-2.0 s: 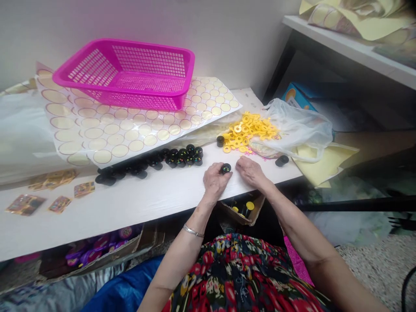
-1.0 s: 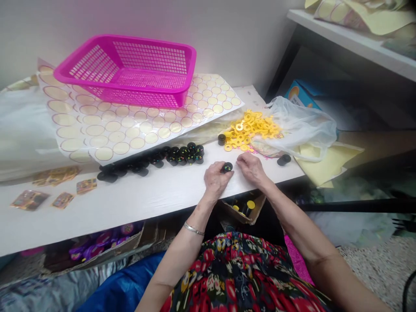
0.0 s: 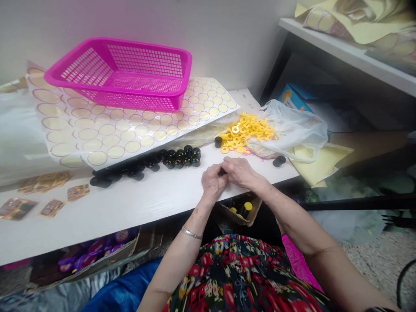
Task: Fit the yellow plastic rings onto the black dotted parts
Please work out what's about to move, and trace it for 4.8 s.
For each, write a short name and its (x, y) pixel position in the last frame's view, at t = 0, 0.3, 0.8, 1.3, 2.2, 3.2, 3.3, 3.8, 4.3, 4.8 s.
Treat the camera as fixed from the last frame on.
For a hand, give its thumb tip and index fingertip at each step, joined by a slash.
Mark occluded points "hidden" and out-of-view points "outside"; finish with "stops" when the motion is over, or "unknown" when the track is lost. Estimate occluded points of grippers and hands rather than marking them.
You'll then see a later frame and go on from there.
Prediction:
yellow plastic ring with tab: (225, 150) (225, 150) (225, 150) (220, 149) (246, 169) (244, 173) (243, 174) (231, 171) (229, 172) (233, 172)
left hand: (227, 173)/(227, 171) (228, 173)/(228, 169) (228, 175)/(226, 170) (230, 177)/(228, 170) (232, 178)/(228, 169) (234, 178)/(228, 170) (234, 179)/(229, 171) (233, 177)/(229, 174) (229, 177)/(229, 174) (229, 169)/(231, 173)
right hand: (228, 170)/(224, 171) (229, 168)/(227, 170) (223, 151)/(228, 150) (224, 152)/(221, 150) (248, 172)/(242, 168) (242, 174)/(246, 171) (242, 173)/(245, 172) (232, 174)/(230, 171) (230, 175)/(228, 175) (229, 172)/(229, 170)

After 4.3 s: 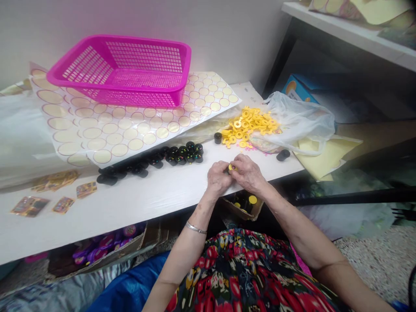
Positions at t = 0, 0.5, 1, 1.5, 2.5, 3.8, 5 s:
black dotted plastic part: (228, 170) hidden hidden hidden (255, 199) (220, 174) (220, 174)
yellow plastic ring with tab: (231, 167) (235, 168) (236, 171) (236, 171) (266, 199) (232, 170) (221, 171)
left hand: (231, 172)/(231, 170) (231, 164)/(233, 168) (230, 163)/(233, 169) (230, 165)/(232, 167) (256, 205)/(258, 194) (223, 178)/(222, 171) (221, 176)/(223, 170)
right hand: (232, 170)/(230, 171) (231, 167)/(230, 166) (232, 162)/(232, 167) (234, 161)/(234, 168) (263, 220)/(251, 189) (228, 171)/(234, 171) (222, 175)/(219, 172)

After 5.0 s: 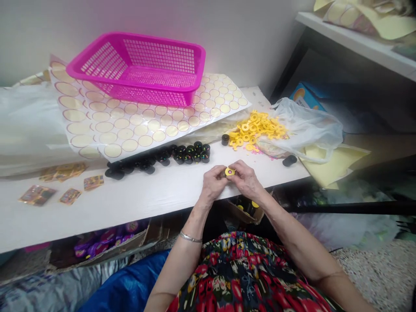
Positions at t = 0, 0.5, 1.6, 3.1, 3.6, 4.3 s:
left hand: (228, 177)/(230, 171) (231, 168)/(232, 170) (229, 167)/(231, 169) (231, 166)/(234, 170) (233, 165)/(234, 169) (230, 173)/(234, 169)
right hand: (230, 176)/(227, 173) (232, 166)/(229, 171) (233, 167)/(229, 166) (231, 173)/(228, 167) (232, 162)/(233, 168) (232, 172)/(229, 167)

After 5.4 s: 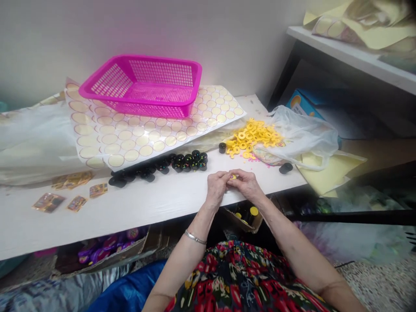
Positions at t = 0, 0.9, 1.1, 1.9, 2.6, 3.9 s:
yellow plastic ring with tab: (233, 177) (235, 181) (235, 184) (258, 210) (259, 223) (258, 211)
left hand: (232, 173)/(233, 177) (234, 176)/(234, 176) (242, 192)/(237, 180) (262, 218)/(262, 207) (265, 231)/(264, 228) (246, 215)/(252, 207)
right hand: (228, 182)/(227, 177) (229, 170)/(232, 177) (233, 176)/(236, 182) (265, 230)/(252, 198) (260, 238)/(247, 217) (259, 217)/(252, 210)

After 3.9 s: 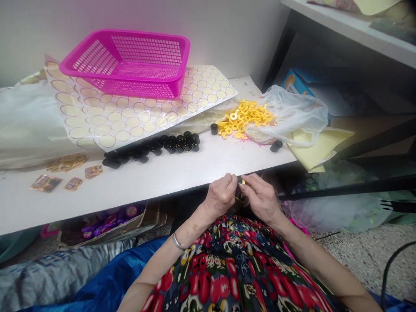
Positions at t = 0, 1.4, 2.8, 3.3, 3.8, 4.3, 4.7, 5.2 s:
black dotted plastic part: (239, 182) (238, 199) hidden hidden hidden hidden hidden hidden
yellow plastic ring with tab: (243, 181) (243, 199) hidden hidden hidden hidden hidden hidden
black dotted plastic part: hidden hidden (194, 144) (206, 146) (218, 151) stops
left hand: (233, 186)/(238, 179) (229, 204)/(240, 196) (195, 150)/(193, 144) (208, 150)/(207, 144) (224, 156)/(221, 150) stops
right hand: (243, 185)/(237, 180) (239, 203)/(235, 197) (226, 185)/(227, 186) (240, 144)/(237, 146) (228, 144)/(226, 147) (223, 150)/(220, 152) (222, 149)/(220, 152) (235, 137)/(237, 137)

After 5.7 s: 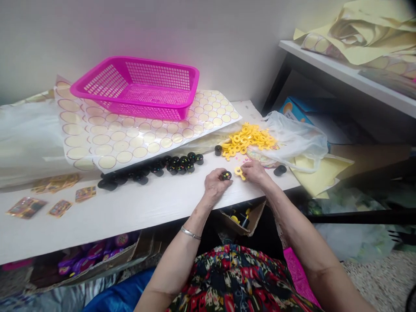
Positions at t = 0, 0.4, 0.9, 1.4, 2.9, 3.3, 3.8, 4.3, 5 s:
black dotted plastic part: (226, 175) (225, 176) (225, 177) (227, 179) (227, 179) (230, 183) hidden hidden hidden
yellow plastic ring with tab: (239, 172) (237, 172) (229, 175) (231, 175) (229, 174) (231, 178) (241, 204) (243, 210) (248, 219)
left hand: (231, 182)/(228, 173) (232, 182)/(228, 173) (230, 181)/(230, 176) (228, 171)/(231, 174) (228, 169)/(229, 176) (236, 188)/(236, 180) (244, 209)/(244, 204) (250, 216)/(251, 217) (255, 225)/(252, 223)
right hand: (243, 168)/(242, 173) (236, 174)/(239, 173) (229, 178)/(228, 177) (226, 178)/(225, 177) (230, 176)/(229, 175) (235, 183)/(230, 179) (245, 219)/(235, 196) (242, 222)/(238, 206) (249, 233)/(240, 210)

